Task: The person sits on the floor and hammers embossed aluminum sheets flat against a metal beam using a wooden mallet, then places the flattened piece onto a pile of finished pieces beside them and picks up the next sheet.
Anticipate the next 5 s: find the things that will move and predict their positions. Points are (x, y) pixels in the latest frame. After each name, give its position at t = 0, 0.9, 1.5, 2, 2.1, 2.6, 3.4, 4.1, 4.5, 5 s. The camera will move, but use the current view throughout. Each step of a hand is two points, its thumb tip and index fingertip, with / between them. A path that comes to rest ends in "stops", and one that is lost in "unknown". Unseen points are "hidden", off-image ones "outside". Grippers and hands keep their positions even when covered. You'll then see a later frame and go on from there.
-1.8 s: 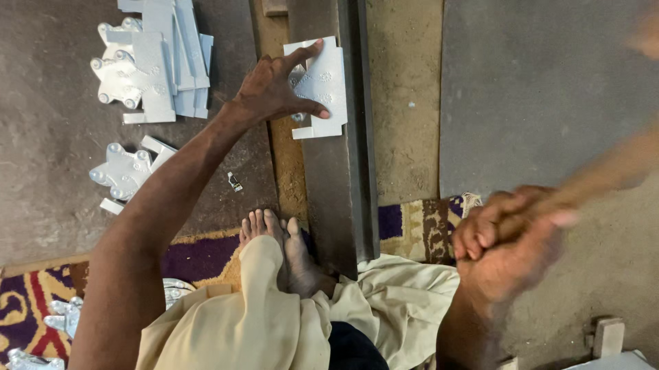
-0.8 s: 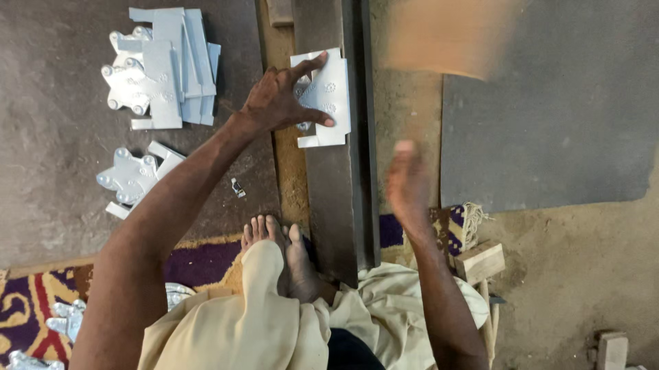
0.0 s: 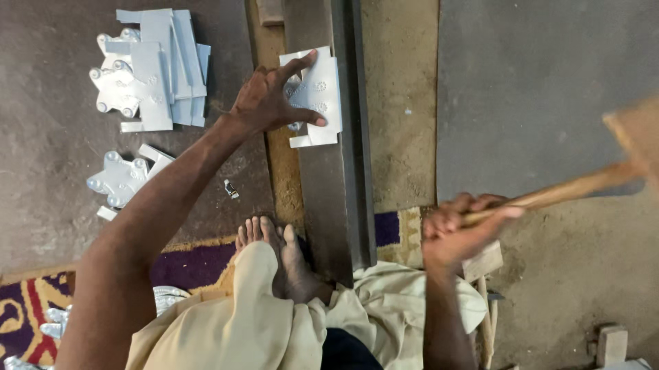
wooden mallet: (638, 139) (402, 64) (403, 81) (419, 43) (393, 61) (623, 236) (493, 27) (436, 80) (404, 110) (453, 38)
left hand: (322, 129)/(312, 53) (321, 125)/(309, 51) (322, 133)/(314, 60) (324, 132)/(316, 57) (323, 135)/(317, 60) (322, 132)/(316, 60) (321, 123)/(315, 53) (326, 123)/(321, 59) (329, 119)/(320, 52) (331, 122)/(327, 55)
right hand: (479, 207)/(446, 212) (387, 158)/(379, 182) (393, 178)/(378, 194) (377, 167)/(387, 156) (383, 164)/(380, 178) (572, 266)/(509, 244) (451, 167)/(423, 179) (419, 185)/(401, 201) (458, 192)/(428, 202) (435, 156)/(412, 165)

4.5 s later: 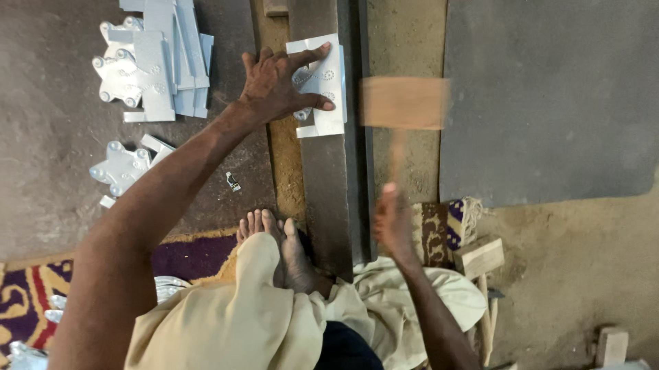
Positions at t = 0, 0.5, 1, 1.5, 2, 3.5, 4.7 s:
wooden mallet: (404, 103) (453, 31) (447, 66) (428, 95) (460, 85) (413, 96) (405, 143)
embossed aluminum sheet: (318, 86) (319, 85) (321, 86) (322, 89) (323, 87) (323, 84) (177, 32)
left hand: (330, 112)/(321, 44) (331, 114)/(329, 47) (330, 112)/(327, 50) (330, 115)/(325, 51) (334, 112)/(331, 46) (328, 108)/(326, 42) (141, 52)/(137, 49)
right hand: (455, 185)/(426, 196) (433, 149)/(411, 158) (401, 161)/(390, 183) (416, 178)/(397, 191) (435, 165)/(418, 184) (430, 169)/(408, 182) (386, 208)/(387, 220)

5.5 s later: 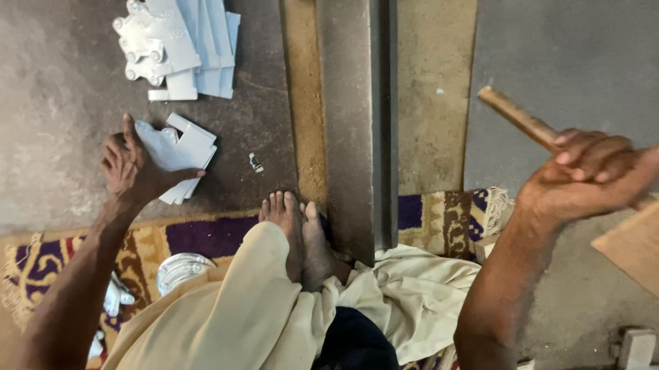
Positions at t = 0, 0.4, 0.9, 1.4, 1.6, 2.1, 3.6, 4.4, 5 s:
wooden mallet: (633, 242) (464, 112) (441, 143) (451, 79) (437, 53) (412, 28) (658, 168) outside (616, 76)
embossed aluminum sheet: (177, 152) (174, 154) (316, 49) (343, 46) (347, 49) stops
left hand: (199, 178)/(120, 118) (184, 165)/(118, 110) (299, 39)/(288, 10) (333, 41)/outside (335, 55)/(346, 19) (350, 100)/(350, 10) (348, 96)/(346, 17) (352, 93)/(348, 10) (356, 92)/(353, 7)
right hand: (652, 156)/(580, 173) (412, 166)/(416, 178) (426, 191)/(421, 202) (432, 160)/(423, 178) (431, 134)/(412, 156) (416, 117)/(405, 143) (596, 197)/(543, 176) (487, 128)/(462, 140) (480, 161)/(450, 176)

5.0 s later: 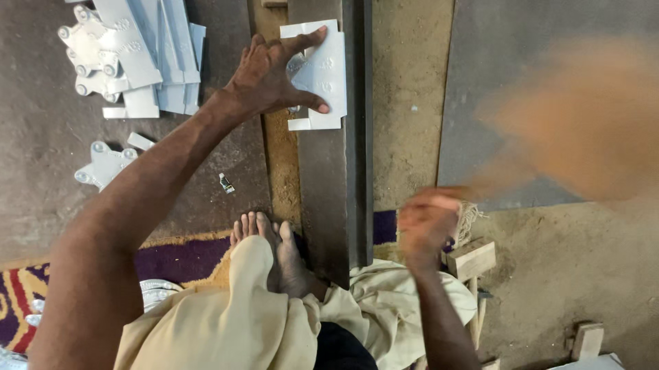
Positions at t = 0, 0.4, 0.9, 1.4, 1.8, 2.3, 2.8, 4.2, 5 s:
wooden mallet: (582, 118) (571, 130) (447, 28) (414, 65) (394, 69) (647, 206) (417, 61) (636, 26) (568, 76)
right hand: (451, 195)/(423, 205) (451, 188)/(423, 200) (419, 142)/(398, 165) (386, 162)/(381, 184) (391, 167)/(377, 185) (581, 224)/(516, 201) (402, 169)/(387, 189) (452, 146)/(424, 155) (452, 188)/(428, 196)

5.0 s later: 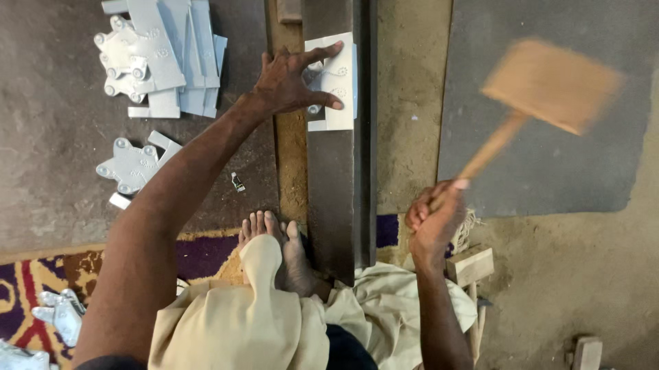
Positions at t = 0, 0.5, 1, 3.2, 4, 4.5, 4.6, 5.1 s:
wooden mallet: (552, 86) (407, 41) outside (371, 107) (402, 94) (421, 45) (534, 25) (419, 97)
left hand: (338, 112)/(336, 43) (338, 112)/(338, 44) (322, 98)/(323, 49) (328, 102)/(328, 26) (333, 108)/(331, 46) (333, 110)/(334, 48) (334, 109)/(335, 45) (338, 101)/(335, 44)
right hand: (452, 186)/(430, 195) (392, 150)/(385, 170) (444, 147)/(421, 166) (354, 168)/(351, 158) (393, 173)/(383, 194) (407, 140)/(391, 159) (465, 145)/(437, 151) (385, 174)/(378, 194)

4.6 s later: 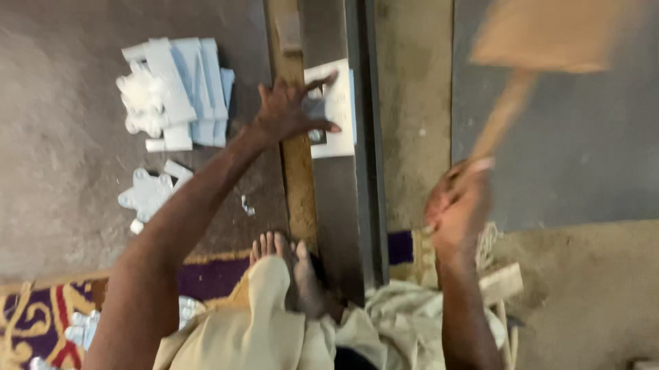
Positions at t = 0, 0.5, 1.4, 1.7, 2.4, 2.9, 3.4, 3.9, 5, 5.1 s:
wooden mallet: (551, 33) (427, 120) (420, 108) (626, 135) (548, 83) (416, 168) (414, 169) (415, 173) (420, 170) (421, 167)
embossed aluminum sheet: (331, 109) (332, 108) (333, 108) (331, 107) (331, 108) (321, 96) (157, 84) (159, 90) stops
embossed aluminum sheet: (153, 193) (153, 193) (153, 193) (153, 193) (153, 193) (153, 193) (153, 193) (172, 203) (321, 114) (321, 114)
left hand: (337, 139)/(334, 74) (340, 130)/(333, 72) (340, 129)/(332, 73) (339, 128)/(332, 72) (338, 121)/(331, 64) (299, 102)/(276, 41) (156, 139)/(143, 83) (193, 219)/(113, 171) (319, 111)/(287, 70) (323, 112)/(291, 65)
right hand: (484, 172)/(452, 178) (396, 204)/(391, 225) (433, 192)/(412, 216) (516, 197)/(475, 200) (447, 169)/(423, 185) (405, 225)/(399, 247) (399, 226)/(393, 246) (395, 229)/(393, 251) (402, 227)/(400, 240) (408, 222)/(401, 235)

